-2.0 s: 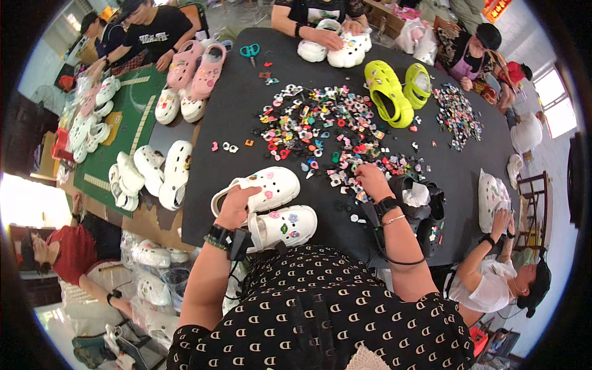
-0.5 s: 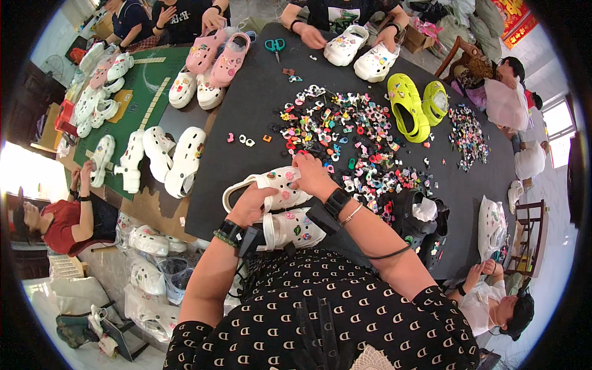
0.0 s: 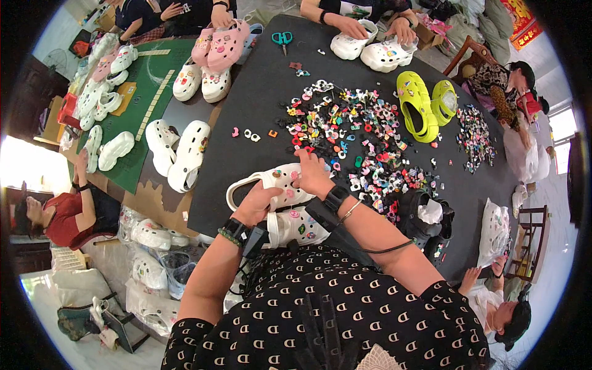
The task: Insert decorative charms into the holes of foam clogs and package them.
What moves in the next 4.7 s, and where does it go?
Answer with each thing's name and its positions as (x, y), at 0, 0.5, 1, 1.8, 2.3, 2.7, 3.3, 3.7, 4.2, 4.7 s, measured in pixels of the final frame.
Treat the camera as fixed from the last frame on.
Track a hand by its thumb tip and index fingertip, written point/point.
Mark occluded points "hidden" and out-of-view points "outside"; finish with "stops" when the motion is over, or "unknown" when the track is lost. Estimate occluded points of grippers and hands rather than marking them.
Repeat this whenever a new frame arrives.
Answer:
small colorful charm: hidden hidden hidden hidden hidden (387, 183) (312, 222) stops
left hand: (284, 191)/(287, 178) (281, 191)/(285, 179) (286, 198)/(289, 184) (254, 207)/(244, 210) (265, 213)/(274, 217) (279, 227)/(258, 214) (291, 232)/(272, 215) stops
right hand: (295, 186)/(298, 156) (291, 185)/(305, 160) (293, 182)/(308, 161) (369, 200)/(379, 190) (379, 193)/(385, 190) (386, 187)/(388, 185) (314, 226)/(316, 220) stops

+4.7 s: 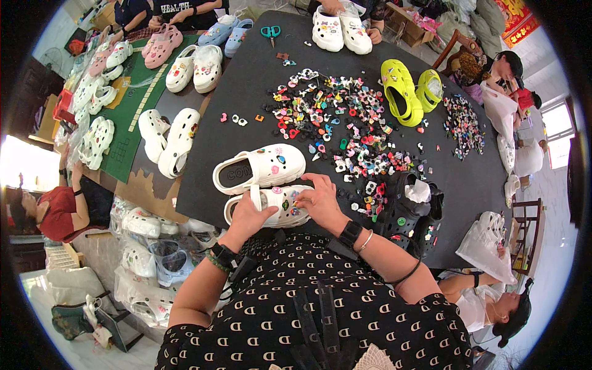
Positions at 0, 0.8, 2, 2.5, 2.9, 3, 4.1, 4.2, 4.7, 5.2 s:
white clog with pink charms: (262, 168) (262, 168) (264, 170) (152, 130) (117, 133) (128, 120) stops
white clog with flower charms: (273, 206) (273, 208) (279, 205) (152, 159) (100, 151) (111, 163) stops
black clog with paper stuffing: (404, 205) (404, 205) (404, 205) (404, 205) (404, 205) (404, 205) (404, 205) (404, 205) (395, 213) (375, 197)
black clog with charms: (428, 219) (428, 219) (428, 219) (428, 219) (428, 219) (428, 219) (428, 219) (428, 219) (423, 223) (414, 192)
left hand: (276, 209)/(257, 194) (278, 210)/(260, 194) (254, 197)/(250, 188) (146, 157)/(138, 161) (113, 149)/(108, 157) (141, 152)/(133, 153) (253, 189)/(253, 174) (256, 191)/(256, 176) (260, 195)/(261, 185) (259, 193)/(260, 183)
right hand: (300, 206)/(301, 200) (296, 206)/(299, 159) (326, 210)/(331, 180) (330, 214)/(337, 184) (329, 216)/(336, 185) (330, 217)/(338, 187) (408, 234)/(423, 200) (405, 232)/(419, 195) (408, 222)/(414, 196) (407, 196)/(402, 185)

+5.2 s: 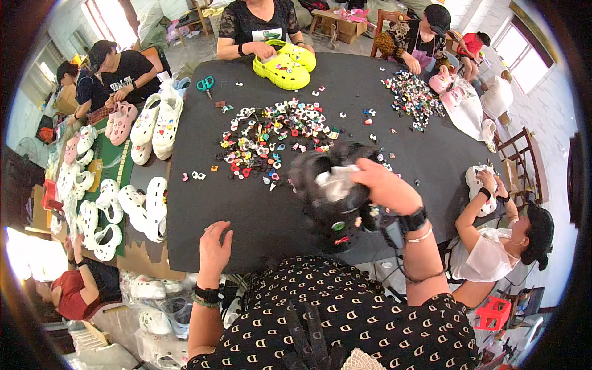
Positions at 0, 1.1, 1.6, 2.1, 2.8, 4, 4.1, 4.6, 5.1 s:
black clog with paper stuffing: (328, 203) (254, 240) stops
black clog with charms: (363, 185) (254, 201) (252, 203) (253, 201) (251, 203) (247, 207) (247, 210) (247, 210) (246, 204)
small red and pink charm: hidden hidden hidden (317, 182) (295, 181) hidden hidden hidden hidden
left hand: (230, 234)/(227, 224) (239, 209)/(231, 200) (251, 194)/(245, 200) (251, 194)/(250, 196) (250, 194)/(245, 195) (247, 197)/(248, 197) (248, 198)/(251, 198) (245, 201)/(246, 200) (255, 200)/(257, 198)
right hand: (360, 191)/(349, 184) (307, 209)/(311, 188) (293, 220)/(293, 195) (324, 189)/(320, 183) (300, 189)/(303, 185) (255, 200)/(253, 196) (258, 200)/(254, 195) (257, 204)/(246, 178) (262, 204)/(248, 178)

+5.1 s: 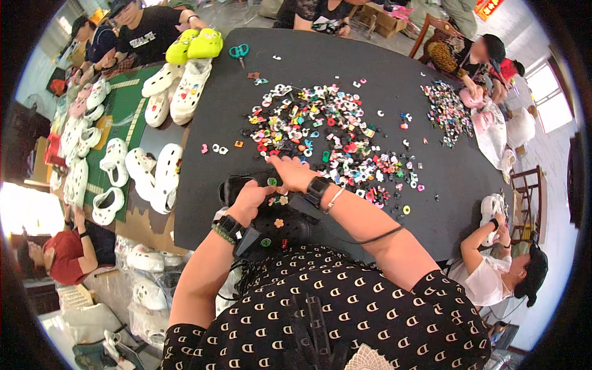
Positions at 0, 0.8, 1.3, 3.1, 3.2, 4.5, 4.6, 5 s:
black clog with paper stuffing: (275, 232) (275, 232) (275, 232) (272, 233) (271, 233) (93, 176) (87, 181) (94, 190)
black clog with charms: (268, 191) (265, 191) (265, 189) (273, 190) (273, 190) (89, 175) (92, 190) (93, 188)
left hand: (277, 188)/(279, 185) (274, 183)/(269, 185) (280, 182)/(274, 184) (229, 226)/(237, 201) (228, 230)/(238, 202) (102, 190)/(92, 186) (109, 186)/(95, 184) (118, 262)/(105, 269)
right hand: (283, 192)/(271, 162) (286, 191)/(289, 190) (287, 190)/(285, 163) (331, 213)/(332, 208) (329, 215)/(330, 208) (341, 213)/(340, 203) stops

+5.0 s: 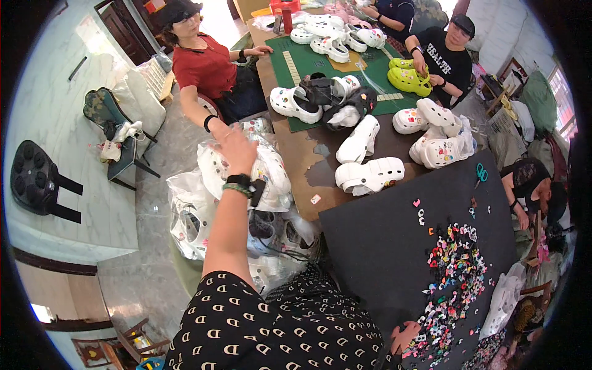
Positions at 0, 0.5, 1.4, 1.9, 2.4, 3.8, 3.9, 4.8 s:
bagged pair of white clogs: (248, 168) (261, 180) (450, 363) (439, 369) outside hidden hidden hidden
bunch of bagged white clogs: (192, 217) (192, 217) (192, 217) (192, 217) (192, 217) (214, 198) (213, 197) (425, 330)
left hand: (258, 146)/(240, 130) (234, 164)/(226, 160) (411, 333)/(419, 333) (445, 348)/(456, 354) (389, 270)/(402, 260) (228, 180)/(217, 179) (224, 184)/(214, 182) (384, 332)/(384, 324)
right hand: (398, 330)/(408, 325) (395, 331)/(405, 326) (421, 346)/(454, 341) outside outside (453, 333)/(456, 331) (455, 325)/(453, 326) (439, 333)/(480, 297)

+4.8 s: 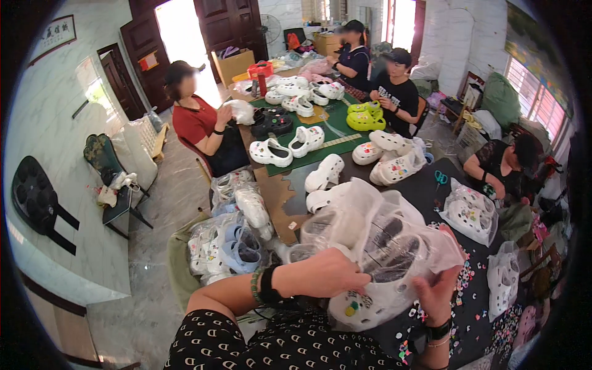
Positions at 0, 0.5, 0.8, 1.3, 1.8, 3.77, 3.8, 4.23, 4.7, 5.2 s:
bunch of bagged white clogs: (375, 254) (466, 310) hidden (514, 326) outside (473, 363) stops
bagged white clogs with fruit charms: (253, 211) (253, 211) (253, 211) (253, 211) (253, 211) (242, 206) (242, 204) (355, 244) (446, 300) (500, 355)
left hand: (356, 292)/(353, 283) (457, 250)/(457, 247) (485, 342)/(491, 336) (452, 280)/(461, 281) (358, 224)/(358, 221) (231, 223)/(219, 205) (230, 223)/(218, 204) (285, 264)/(298, 209) (392, 274)/(411, 223) (424, 275)/(429, 269)
right hand: (407, 279)/(437, 240) (456, 322)/(466, 317) (433, 319)/(454, 297) unknown

